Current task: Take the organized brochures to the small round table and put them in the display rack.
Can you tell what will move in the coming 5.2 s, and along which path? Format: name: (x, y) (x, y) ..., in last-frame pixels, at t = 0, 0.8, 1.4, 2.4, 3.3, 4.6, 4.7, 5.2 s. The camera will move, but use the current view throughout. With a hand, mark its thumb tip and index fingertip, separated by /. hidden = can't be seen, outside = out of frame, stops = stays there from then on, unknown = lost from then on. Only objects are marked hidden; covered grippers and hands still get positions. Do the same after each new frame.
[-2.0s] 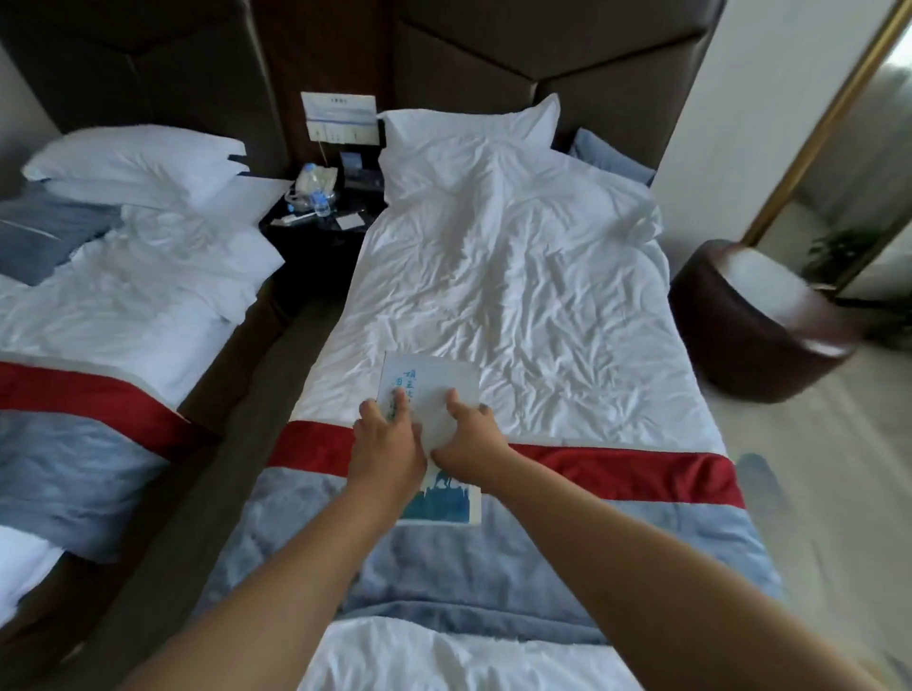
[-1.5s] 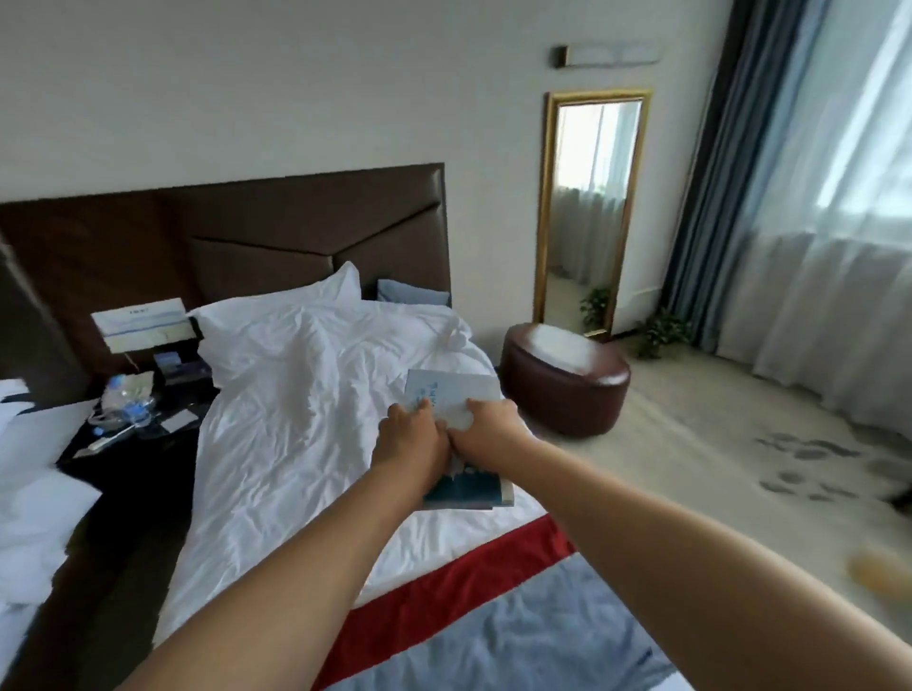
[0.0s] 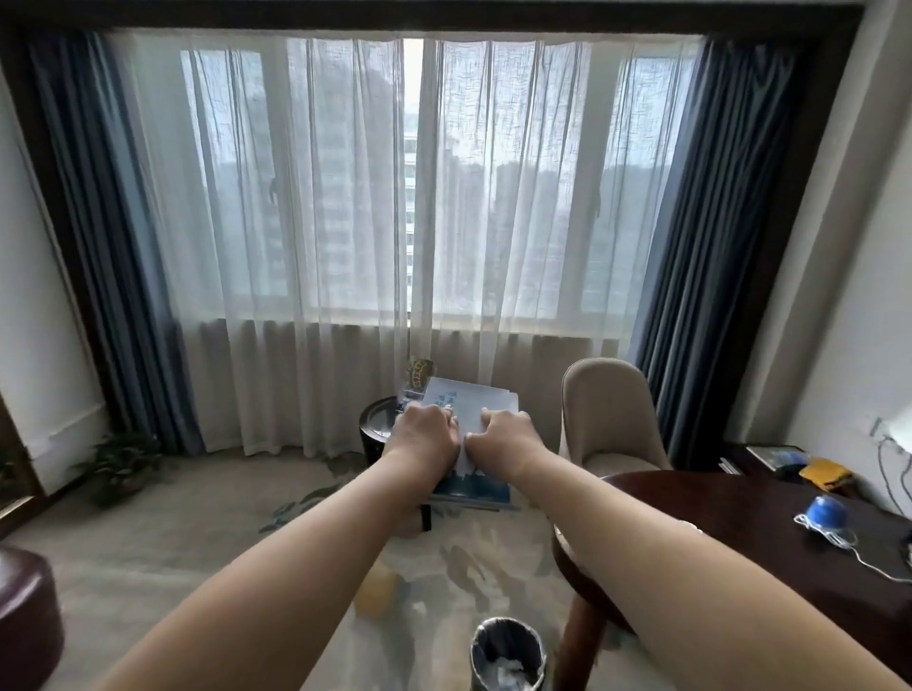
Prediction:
white and teal booklets with calligraphy: (465, 440) (422, 331) (411, 313) (405, 343) (405, 403) (403, 426) stops
left hand: (453, 416)/(446, 416) (411, 319)/(411, 325) (403, 302)/(402, 300) (400, 339)/(399, 335) (397, 407)/(402, 399) (398, 432)/(399, 420) (398, 431)/(398, 420) (401, 420)/(389, 415)
right hand: (473, 434)/(483, 426) (418, 325)/(421, 330) (411, 310)/(414, 305) (404, 343)/(409, 339) (406, 403)/(413, 397) (399, 431)/(411, 424) (401, 431)/(411, 424) (408, 421)/(419, 419)

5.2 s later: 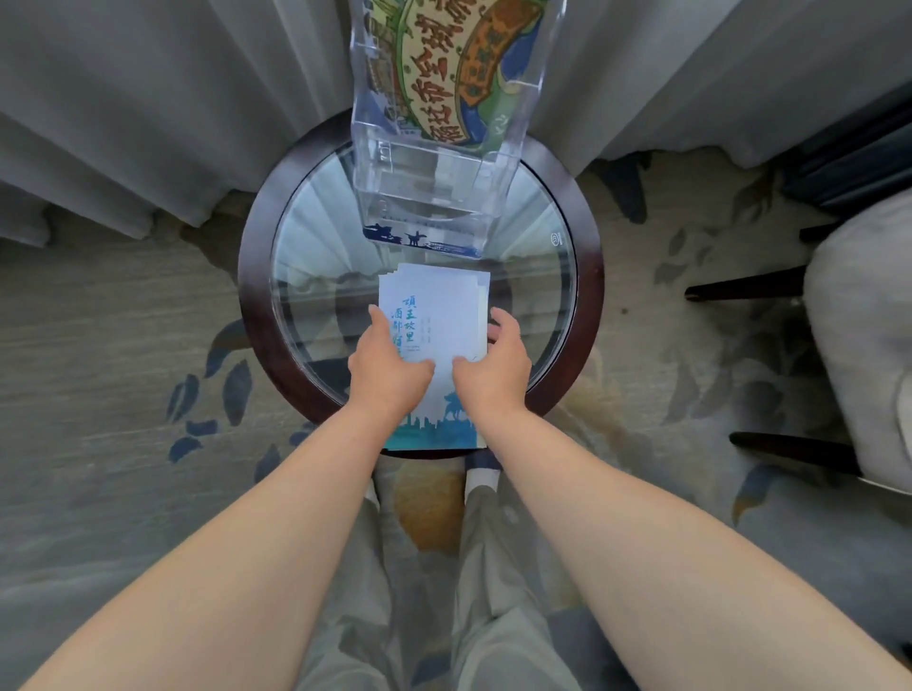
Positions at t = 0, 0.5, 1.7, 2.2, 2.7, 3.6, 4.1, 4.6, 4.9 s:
white and teal booklets with calligraphy: (433, 356) (448, 326) (451, 60) (443, 132) (445, 157) (441, 116) stops
left hand: (431, 362)/(363, 304) (429, 309)/(393, 284) outside outside (419, 12)/(395, 16) (441, 129)/outside (402, 215)/(426, 82) (430, 330)/(419, 275) (420, 349)/(409, 303)
right hand: (460, 359)/(491, 313) (497, 316)/(516, 297) outside (525, 74)/(525, 34) (483, 145)/(506, 24) (486, 137)/outside (503, 237)/(496, 113) (466, 353)/(473, 296) (454, 376)/(470, 314)

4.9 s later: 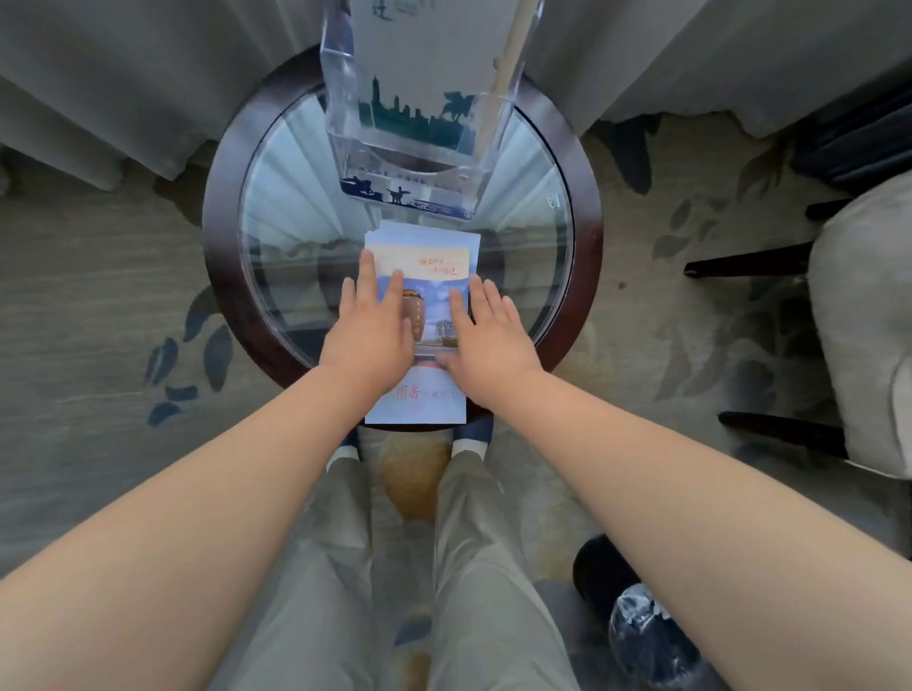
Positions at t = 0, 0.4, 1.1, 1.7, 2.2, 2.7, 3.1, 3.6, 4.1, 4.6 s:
brochure stack with brown jar photo: (423, 325) (418, 322) (429, 319) (412, 243) (465, 20) (452, 42) outside (440, 99) (444, 70) (444, 85)
left hand: (403, 316)/(391, 266) (390, 305)/(367, 262) (395, 323)/(404, 273) (376, 279)/(400, 225) (370, 108)/(434, 14) (366, 67)/(417, 5) (351, 14)/outside (370, 127)/outside (414, 101)/outside (395, 119)/outside
right hand: (438, 346)/(457, 281) (424, 358)/(453, 282) (421, 360)/(454, 249) (410, 277)/(447, 146) (473, 86)/outside (502, 60)/outside (511, 12)/outside (485, 113)/outside (441, 120)/outside (440, 152)/(484, 22)

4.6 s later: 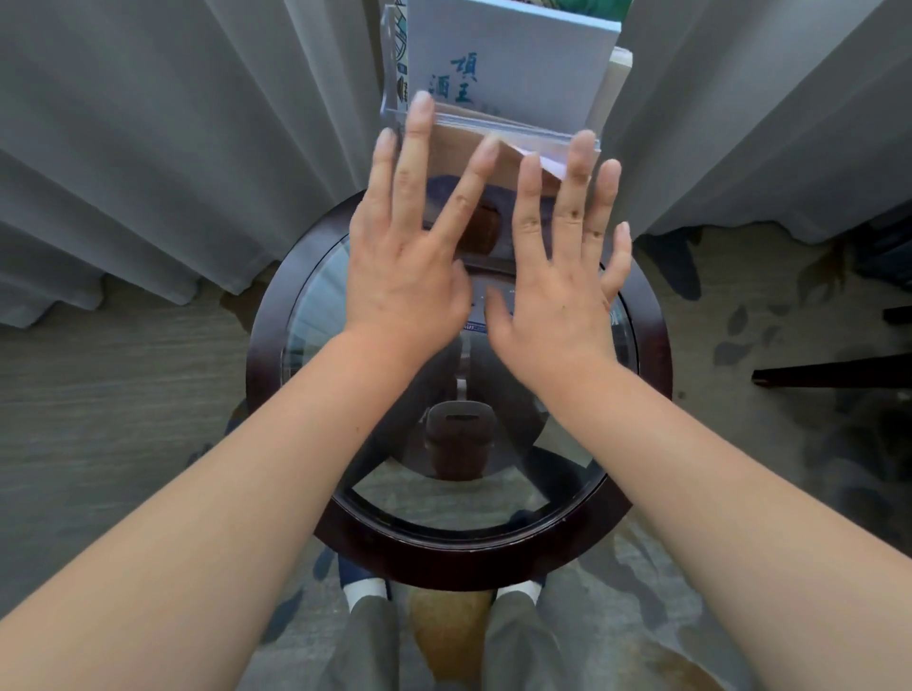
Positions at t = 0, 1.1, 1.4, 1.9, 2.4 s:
brochure stack with brown jar photo: (494, 217) (484, 172) stops
left hand: (445, 251)/(469, 136) (455, 271)/(402, 178) (447, 330)/(424, 232) (425, 318)/(417, 239) (443, 306)/(426, 208)
right hand: (491, 279)/(539, 162) (478, 302)/(513, 204) (486, 328)/(509, 235) (494, 326)/(506, 237) (498, 314)/(523, 190)

